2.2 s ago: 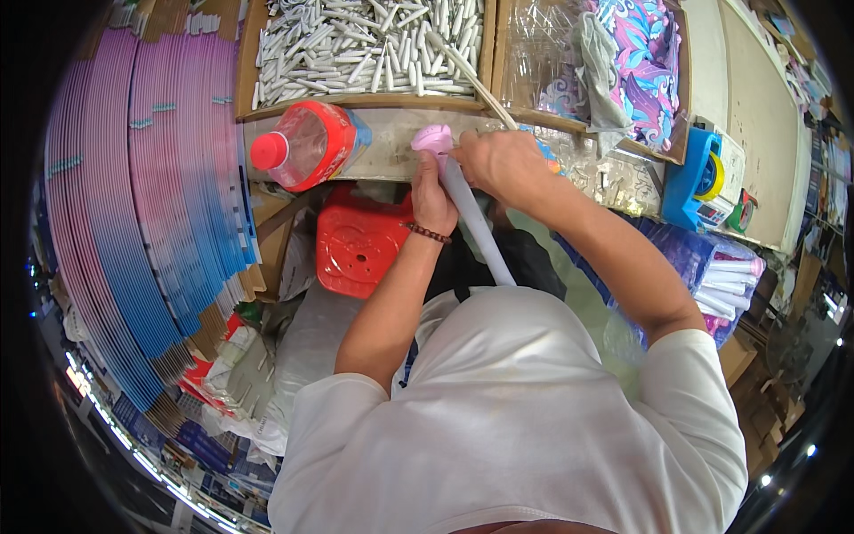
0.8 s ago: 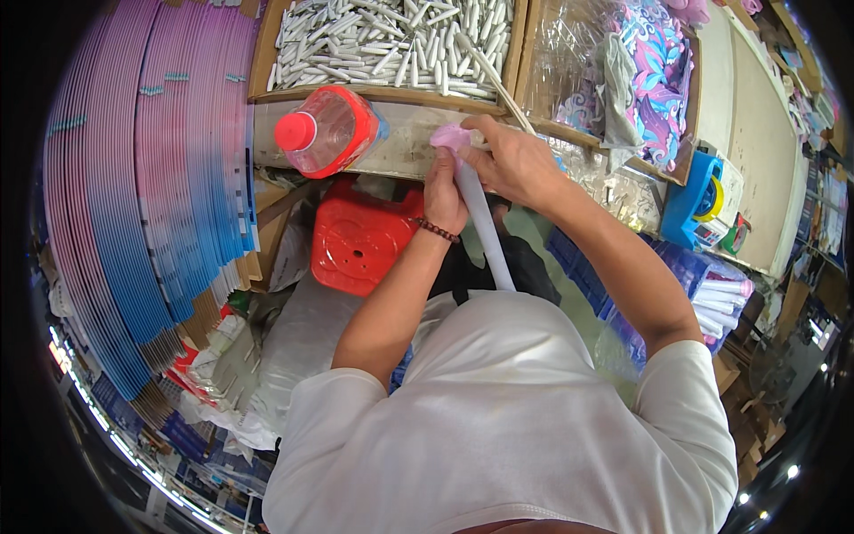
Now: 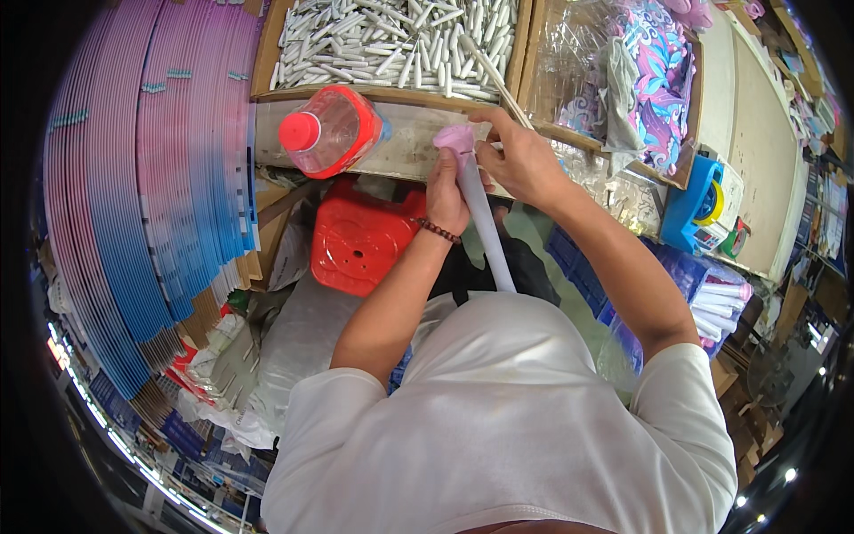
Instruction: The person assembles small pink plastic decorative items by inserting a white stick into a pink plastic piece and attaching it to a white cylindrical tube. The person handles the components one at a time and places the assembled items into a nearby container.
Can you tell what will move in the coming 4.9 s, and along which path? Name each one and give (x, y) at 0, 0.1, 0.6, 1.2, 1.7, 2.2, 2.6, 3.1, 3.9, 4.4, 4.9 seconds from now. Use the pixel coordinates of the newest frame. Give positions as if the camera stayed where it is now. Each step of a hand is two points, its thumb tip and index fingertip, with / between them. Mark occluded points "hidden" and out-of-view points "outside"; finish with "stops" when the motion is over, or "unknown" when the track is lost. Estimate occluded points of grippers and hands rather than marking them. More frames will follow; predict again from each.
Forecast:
pink crown-shaped half shell: (456, 142) (455, 142) (457, 141) (458, 141) (457, 140) (457, 141) (457, 141) (456, 141) (457, 141) (435, 148) (440, 139)
round pink perforated cap: (451, 131) (451, 132) (453, 131) (452, 130) (452, 129) (453, 129) (452, 130) (451, 131) (453, 130) (430, 135) (437, 125)
left hand: (437, 148)/(468, 140) (439, 148)/(468, 139) (439, 146)/(470, 141) (439, 147)/(468, 139) (438, 147)/(468, 140) (438, 146)/(471, 141) (439, 146)/(470, 140) (440, 148)/(471, 139) (441, 150)/(469, 145) (417, 158)/(447, 138) (423, 144)/(453, 130)
right hand: (478, 139)/(479, 127) (479, 142)/(479, 126) (486, 146)/(483, 129) (481, 145)/(486, 134) (482, 143)/(486, 132) (483, 146)/(480, 134) (481, 144)/(479, 131) (478, 147)/(477, 137) (500, 157)/(496, 147) stops

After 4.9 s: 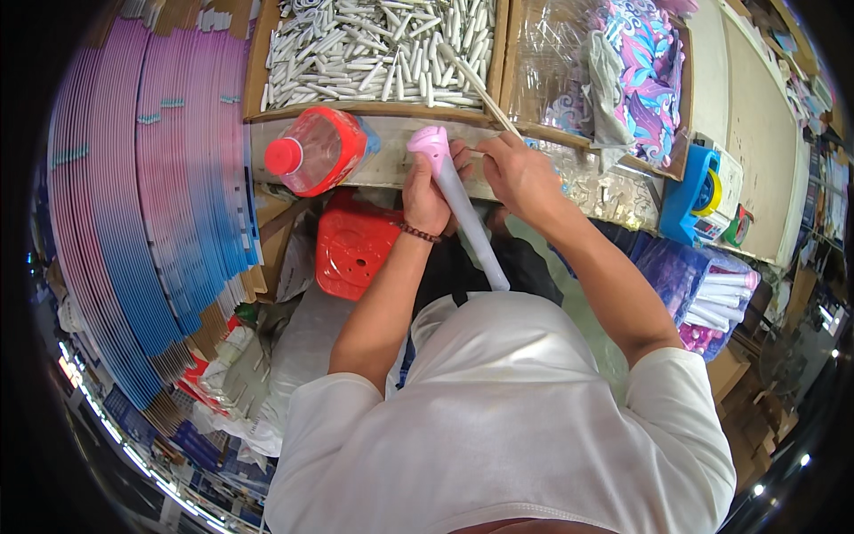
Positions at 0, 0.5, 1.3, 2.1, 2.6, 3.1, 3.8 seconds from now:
white cylindrical tube: (468, 224) (456, 223) (505, 226) (479, 222) (491, 217) (488, 231) (486, 252)
pink crown-shaped half shell: hidden hidden (499, 170) (490, 174) (504, 169) (504, 181) (497, 195)
pink crown-shaped half shell: (430, 147) (416, 156) (469, 171) (463, 158) (475, 158) (473, 170) (473, 189)
round pink perforated cap: (426, 133) (409, 143) (480, 148) (477, 140) (492, 145) (493, 157) (488, 165)
small thin screwdriver: (480, 151) (562, 177) (556, 161) stops
left hand: (413, 153)/(443, 137) (393, 167)/(437, 159) (480, 187)/(483, 151) (468, 155)/(465, 126) (484, 151)/(486, 128) (483, 171)/(486, 140) (492, 214)/(473, 141)
right hand: (489, 161)/(481, 149) (558, 183)/(555, 170) (506, 189)/(514, 144) (478, 152)/(479, 133) (488, 164)/(493, 137) (485, 179)/(496, 149) (483, 198)/(494, 159)

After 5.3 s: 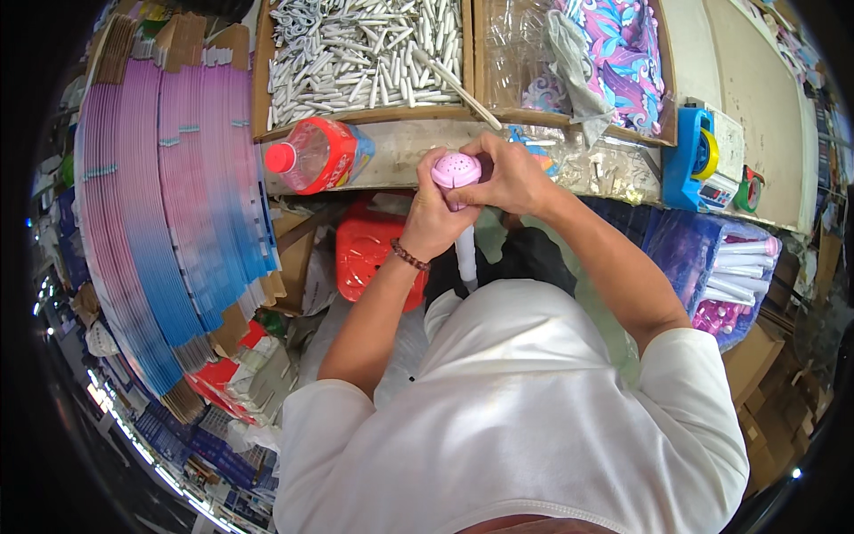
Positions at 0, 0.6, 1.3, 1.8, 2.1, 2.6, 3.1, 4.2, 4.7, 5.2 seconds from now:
white cylindrical tube: (464, 243) (462, 240) (456, 228) (458, 231) (462, 237) (462, 232) (462, 228) (445, 213) stops
pink crown-shaped half shell: (466, 188) (462, 184) (471, 161) (486, 156) (496, 160) (505, 167) (501, 159) (475, 174) (475, 181) (487, 162)
pink crown-shaped half shell: (442, 183) (438, 179) (425, 166) (427, 166) (436, 169) (443, 174) (433, 166) (410, 137) (422, 136) (409, 142)
round pink perforated cap: (456, 168) (451, 162) (473, 135) (485, 128) (491, 130) (497, 136) (498, 129) (478, 146) (472, 151) (487, 134)
left hand: (481, 203)/(442, 148) (476, 203)/(436, 145) (460, 199)/(425, 141) (464, 206)/(434, 141) (472, 212)/(445, 138) (476, 219)/(451, 140) (472, 210)/(437, 129) (445, 169)/(438, 146) (459, 167)/(434, 127) (447, 171)/(433, 147)
right hand: (453, 198)/(467, 158) (454, 189)/(463, 153) (472, 147)/(460, 135) (497, 132)/(470, 133) (512, 131)/(467, 134) (524, 139)/(468, 137) (522, 131)/(470, 131) (480, 154)/(462, 149) (482, 151)/(457, 159) (512, 139)/(472, 133)

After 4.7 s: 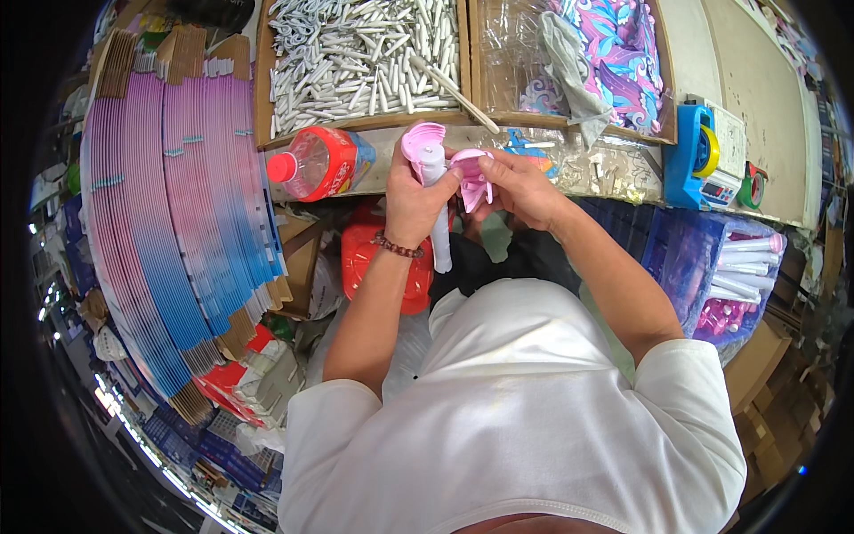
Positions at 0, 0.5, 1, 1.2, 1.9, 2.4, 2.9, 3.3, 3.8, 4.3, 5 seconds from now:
white cylindrical tube: (439, 218) (442, 222) (447, 224) (451, 225) (442, 199) (452, 180) (439, 172) (441, 169) (461, 185) (455, 231) (472, 225)
pink crown-shaped half shell: (474, 186) (484, 166) (490, 170) (490, 172) (487, 194) (490, 201) (502, 198) (503, 199) (513, 198) (522, 91) (498, 160)
pink crown-shaped half shell: (420, 143) (408, 149) (413, 148) (414, 148) (436, 147) (443, 162) (423, 153) (424, 148) (450, 151) (434, 161) (437, 152)
round pink perforated cap: (470, 156) (484, 138) (489, 140) (489, 142) (475, 166) (483, 173) (468, 172) (470, 171) (490, 174) (502, 96) (495, 96)
left hand: (457, 172)/(432, 133) (446, 176)/(432, 153) (452, 177)/(445, 163) (454, 179)/(445, 162) (468, 179)/(445, 135) (468, 177)/(441, 144) (456, 166)/(422, 137) (458, 164)/(424, 131) (477, 171)/(454, 145) (468, 181)/(446, 163) (468, 167)/(455, 160)
right hand: (479, 156)/(455, 164) (508, 143)/(470, 138) (521, 149)/(474, 136) (524, 152)/(473, 135) (484, 166)/(468, 171) (491, 178)/(472, 174) (508, 181)/(490, 167) (508, 183)/(489, 165) (505, 180)/(502, 174) (516, 91)/(523, 92) (509, 154)/(507, 137)

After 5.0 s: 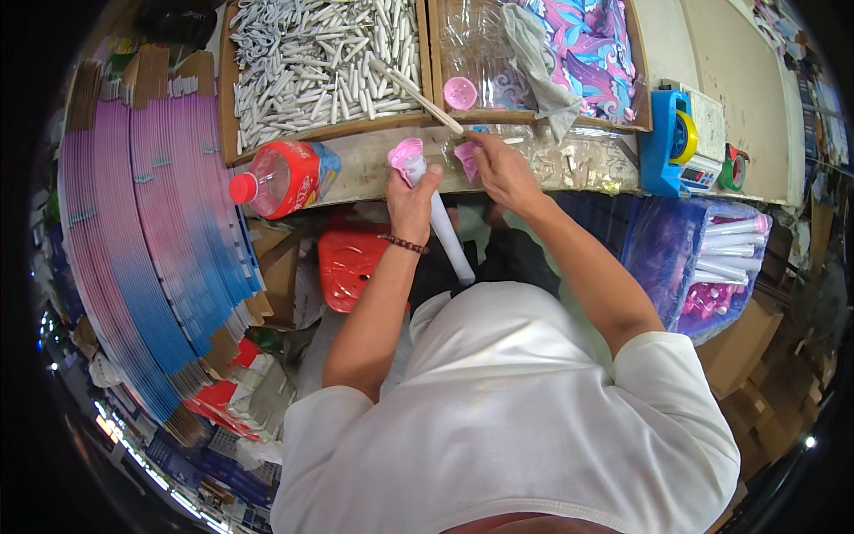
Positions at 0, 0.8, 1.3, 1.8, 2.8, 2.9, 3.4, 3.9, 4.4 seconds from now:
white cylindrical tube: (444, 227) (464, 204) (455, 196) (458, 191) (391, 143) (373, 135) (363, 116) (358, 102) (357, 104)
pink crown-shaped half shell: (404, 155) (410, 168) (418, 177) (403, 177) (411, 210) (394, 202) (383, 201) (377, 186) (404, 232)
left hand: (436, 168)/(423, 161) (436, 176)/(432, 153) (390, 167)/(414, 141) (382, 159)/(393, 149) (437, 212)/(435, 207) (422, 200)/(422, 195) (400, 169)/(401, 170) (385, 148)/(388, 151) (372, 212)/(404, 204)
right hand: (477, 152)/(475, 135) (442, 208)/(440, 168) (444, 212)/(441, 176) (450, 210)/(448, 165) (408, 75)/(422, 52) (438, 72)/(444, 58) (466, 78)/(465, 74) (470, 88)/(472, 76) (470, 92)/(471, 73)

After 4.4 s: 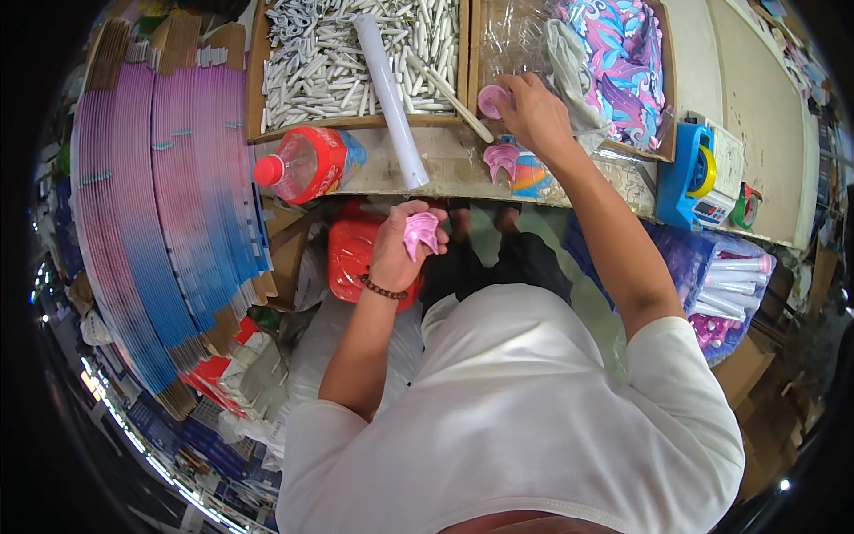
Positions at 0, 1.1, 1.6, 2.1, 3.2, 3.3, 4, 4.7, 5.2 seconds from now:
pink crown-shaped half shell: (422, 232) (457, 241) (455, 226) (461, 210) (465, 219) (465, 221) (466, 231) (452, 221) (459, 215)
round pink perforated cap: (494, 101) (507, 104) (474, 68) stops
left hand: (392, 208)/(424, 205) (450, 215)/(466, 216) (436, 206)/(455, 194) (435, 190)/(456, 179) (465, 205)/(467, 195) (464, 207)/(466, 197) (461, 210)/(468, 204) (447, 212)/(455, 195) (448, 206)/(461, 187)
right hand: (502, 102)/(505, 83) (518, 95)/(521, 96) (513, 102)/(520, 93) (491, 172)/(507, 138) (500, 187)/(510, 150) (497, 190)/(507, 153) (503, 174)/(511, 148) (526, 158)/(527, 144) (533, 158)/(533, 148)

